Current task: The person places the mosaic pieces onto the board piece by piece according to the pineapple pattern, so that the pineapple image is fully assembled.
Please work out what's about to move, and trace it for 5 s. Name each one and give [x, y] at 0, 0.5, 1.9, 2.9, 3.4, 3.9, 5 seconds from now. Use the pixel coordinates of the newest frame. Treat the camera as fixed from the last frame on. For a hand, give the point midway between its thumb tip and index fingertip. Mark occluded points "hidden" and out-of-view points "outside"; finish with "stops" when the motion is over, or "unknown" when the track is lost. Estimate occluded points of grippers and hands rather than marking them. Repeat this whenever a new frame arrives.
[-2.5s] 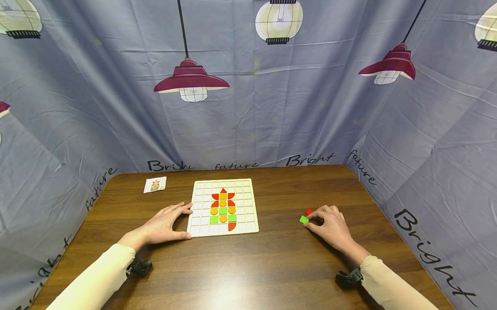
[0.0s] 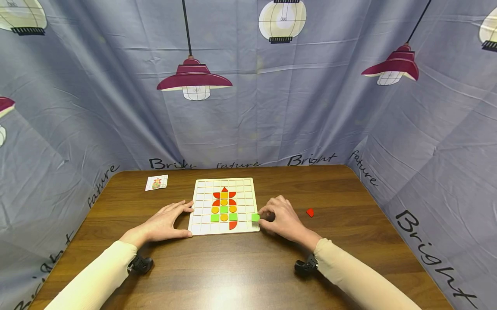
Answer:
green square mosaic piece: [256, 217] [226, 225] stops
right hand: [263, 220] [234, 225] [232, 226] [274, 212] [313, 213] [316, 213] [312, 215]

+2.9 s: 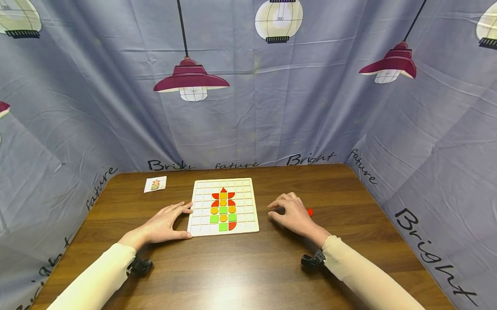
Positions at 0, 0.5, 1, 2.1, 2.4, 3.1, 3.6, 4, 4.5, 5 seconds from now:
red quarter-circle mosaic piece: [310, 212] [310, 212] [309, 212] [304, 214] [303, 214] [302, 215] [300, 215] [274, 213] [232, 220] [214, 227]
right hand: [273, 212] [312, 213] [315, 212] [311, 214] [310, 215] [310, 217] [307, 218] [281, 215] [239, 222] [221, 229]

